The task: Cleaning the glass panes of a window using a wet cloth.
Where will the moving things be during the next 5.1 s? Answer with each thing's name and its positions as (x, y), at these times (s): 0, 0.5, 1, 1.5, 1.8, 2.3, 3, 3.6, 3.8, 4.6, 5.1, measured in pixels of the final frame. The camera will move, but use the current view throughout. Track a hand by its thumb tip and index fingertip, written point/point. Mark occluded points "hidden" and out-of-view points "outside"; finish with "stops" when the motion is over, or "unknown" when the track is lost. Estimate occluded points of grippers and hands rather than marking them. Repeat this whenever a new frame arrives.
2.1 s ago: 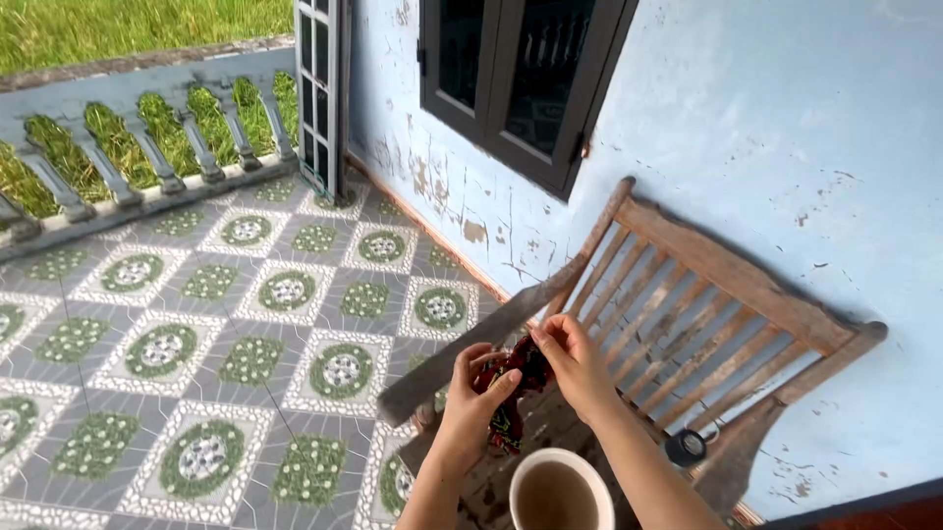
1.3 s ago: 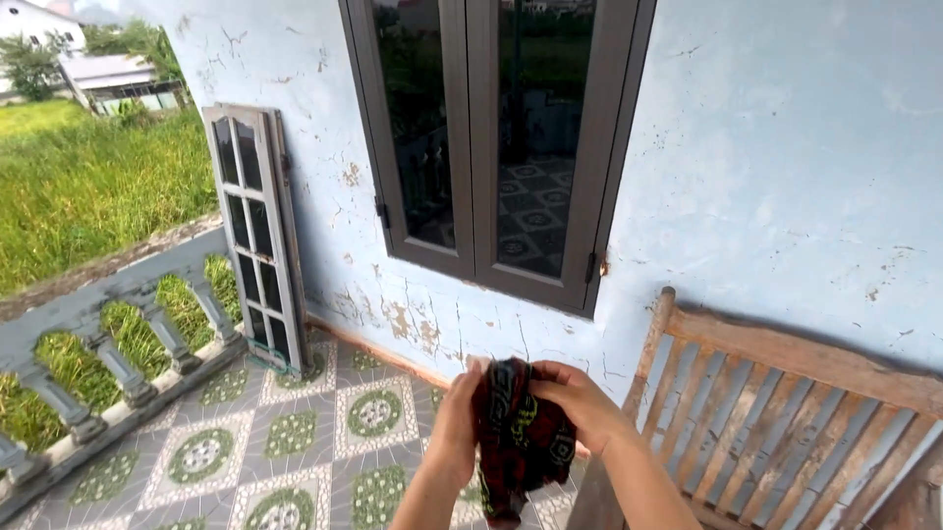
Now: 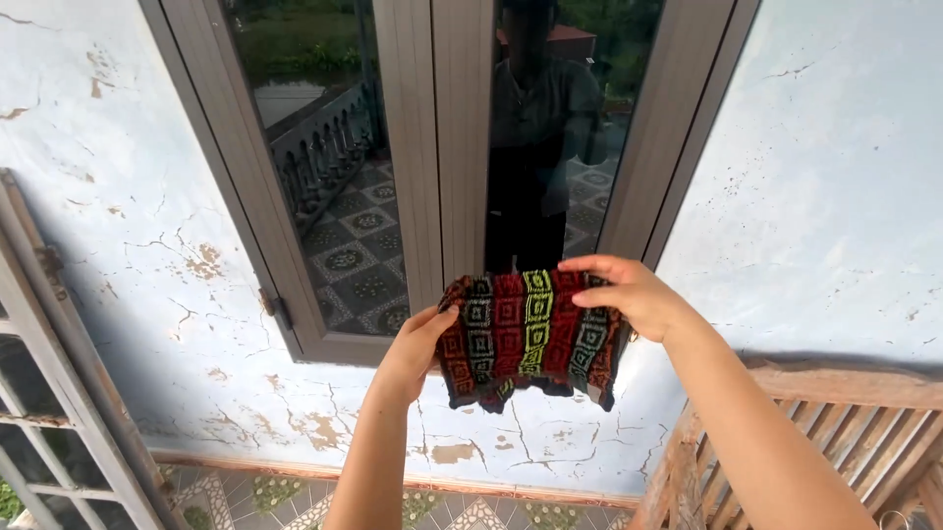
patterned red, green and black cloth: (530, 333) (494, 281) (508, 146) outside outside (482, 22) outside outside outside outside outside
left hand: (452, 308)/(449, 308) (463, 290)/(458, 266) (499, 100)/(520, 101) (466, 101)/(470, 89) (451, 101)/(458, 93) (439, 101)/(438, 82) outside outside outside outside outside
right hand: (577, 300)/(562, 267) (499, 244)/(491, 218) (505, 154)/(524, 102) outside outside (476, 7)/outside outside outside outside outside outside

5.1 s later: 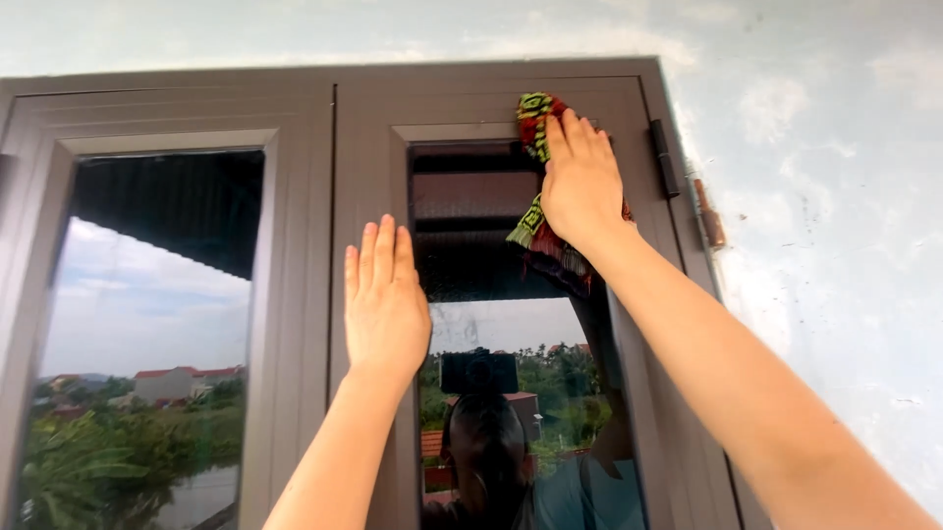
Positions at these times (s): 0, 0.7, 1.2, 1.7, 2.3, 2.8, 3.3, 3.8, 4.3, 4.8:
patterned red, green and black cloth: (560, 191) (562, 222) (512, 225) (439, 224) (617, 232) (543, 262) (425, 245) (597, 149) (472, 139) (404, 344)
left hand: (408, 277)/(398, 226) (415, 290)/(399, 241) (415, 290)/(400, 242) (404, 296)/(391, 241) (407, 295)/(393, 248) (407, 293)/(391, 245) (405, 294)/(370, 236) (393, 279)/(369, 229) (404, 265)/(370, 214) (281, 326)/(267, 284)
right hand: (545, 168)/(545, 122) (548, 185)/(556, 163) (496, 191)/(486, 166) (413, 187)/(410, 158) (604, 187)/(607, 166) (527, 225)/(520, 198) (397, 224)/(379, 173) (589, 96)/(633, 56) (446, 73)/(484, 34) (352, 317)/(319, 272)

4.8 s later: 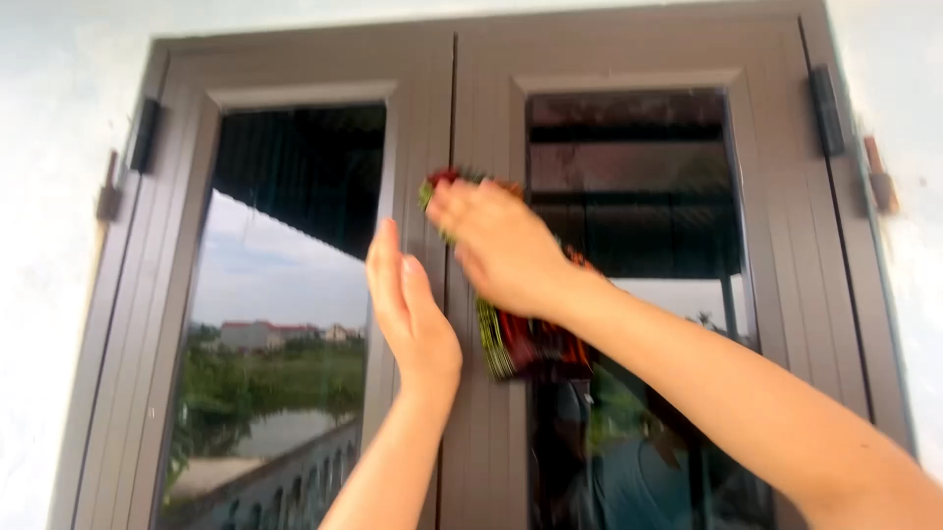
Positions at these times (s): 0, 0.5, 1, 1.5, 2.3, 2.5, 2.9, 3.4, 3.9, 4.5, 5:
patterned red, green and black cloth: (513, 277) (505, 320) (481, 360) (484, 453) (499, 486) (496, 432) (479, 207) (463, 150) (526, 147) (711, 339) (658, 100)
left hand: (408, 251)/(391, 210) (412, 366)/(388, 313) (402, 500)/(364, 432) (410, 513)/(368, 447) (544, 503)/(491, 438) (533, 437)/(489, 376) (527, 201)/(484, 151) (507, 128)/(465, 84) (569, 134)/(527, 88) (748, 355)/(752, 286) (698, 92)/(698, 41)
right hand: (462, 248)/(433, 202) (458, 299)/(438, 245) (435, 341)/(415, 293) (447, 437)/(413, 389) (548, 423)/(545, 345) (618, 379)/(618, 322) (649, 323)/(660, 269) (646, 309)/(653, 259) (735, 294)/(759, 244) (804, 323)/(826, 279) (799, 301)/(827, 253)

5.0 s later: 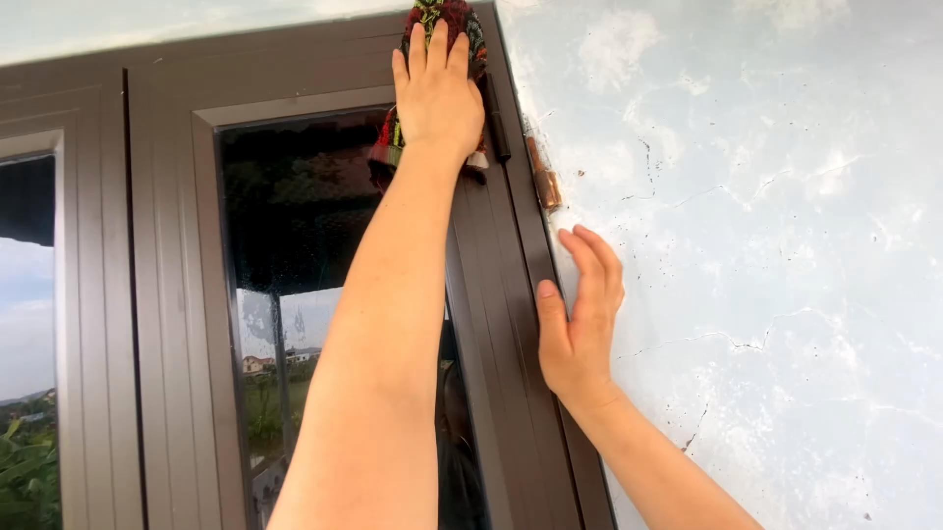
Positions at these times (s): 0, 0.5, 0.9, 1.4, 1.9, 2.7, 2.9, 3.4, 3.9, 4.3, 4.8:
patterned red, green and black cloth: (436, 91) (495, 277) (503, 328) (464, 131) (434, 54) (224, 103) (237, 100) (496, 71) (222, 192) (223, 518) (208, 476)
left hand: (469, 79)/(457, 27) (527, 283)/(529, 223) (527, 328)/(541, 274) (510, 111)/(485, 53) (468, 21)/outside (242, 56)/(200, 26) (262, 53)/(208, 20) (524, 56)/(526, 23) (240, 155)/(204, 121) (245, 479)/(205, 434) (253, 458)/(198, 414)
right hand: (547, 278)/(562, 228) (570, 289)/(590, 243) (564, 292)/(576, 249) (499, 257)/(506, 204) (483, 217)/(494, 157) (461, 203)/(461, 154) (471, 215)/(471, 168) (507, 220)/(525, 163) (474, 316)/(467, 268) outside/(346, 486) outside

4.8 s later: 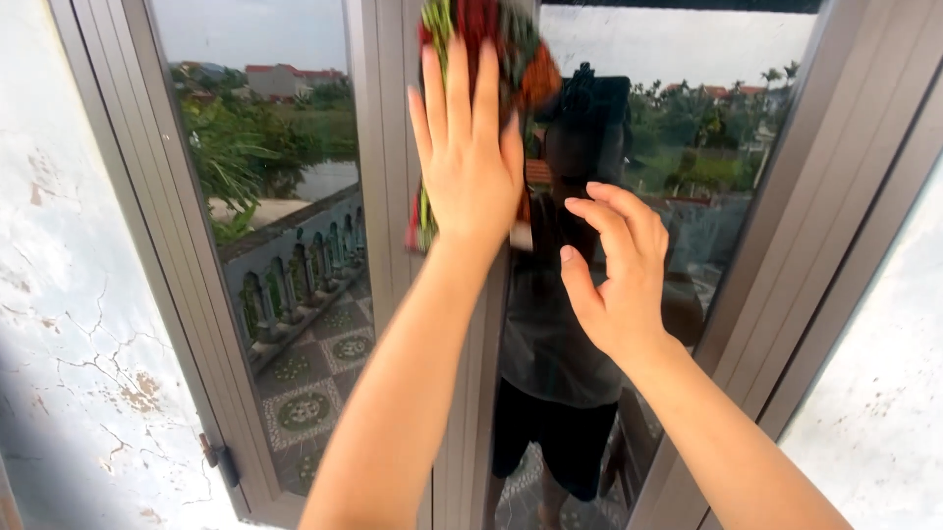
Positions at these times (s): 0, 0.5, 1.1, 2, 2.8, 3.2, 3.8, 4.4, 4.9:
patterned red, green and black cloth: (477, 115) (464, 273) (448, 327) (511, 283) outside outside (649, 56) (724, 89) (801, 54)
left hand: (510, 114)/(487, 46) (435, 278)/(394, 227) (374, 335)/(376, 306) (457, 355)/(453, 319) (519, 110)/(504, 50) (579, 47)/outside (562, 68)/outside (579, 78)/(562, 6) (651, 91)/(637, 26)
right hand: (568, 252)/(576, 207) (462, 311)/(461, 246) (422, 360)/(419, 308) (502, 311)/(497, 251) (514, 45)/outside outside (629, 88)/outside (679, 95)/outside (782, 28)/outside

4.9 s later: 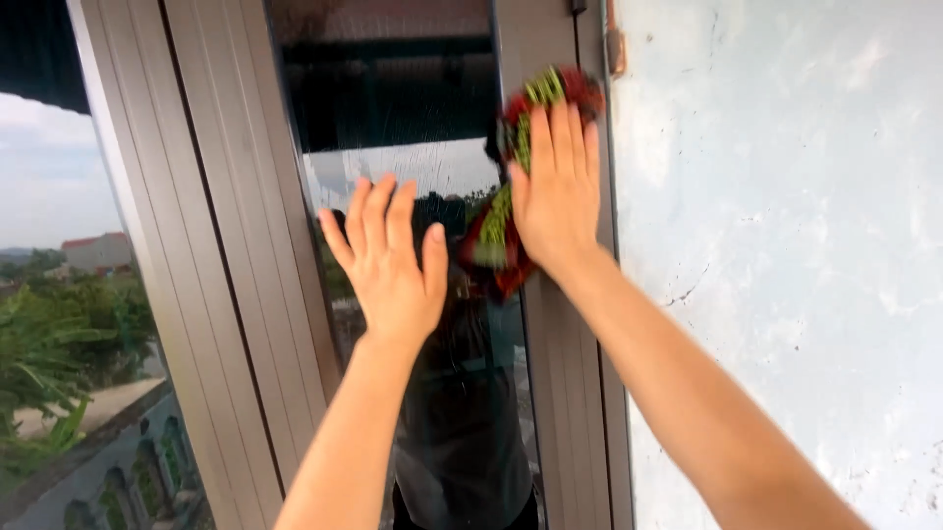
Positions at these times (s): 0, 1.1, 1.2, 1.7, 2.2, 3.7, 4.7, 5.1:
patterned red, green and black cloth: (530, 177) outside (521, 26) (565, 310) (508, 89) outside (281, 447) (261, 437)
left hand: (435, 223)/(410, 184) (514, 203)/(507, 165) (522, 212)/(511, 170) (531, 246)/(518, 207) (488, 195)/(469, 153) (135, 105)/(115, 54) (245, 526)/(235, 492) outside/(224, 497)
right hand: (514, 163)/(541, 106) outside (504, 6)/outside (544, 310)/(563, 258) (478, 80)/(495, 2) outside (267, 479)/(229, 435) (243, 464)/(214, 416)

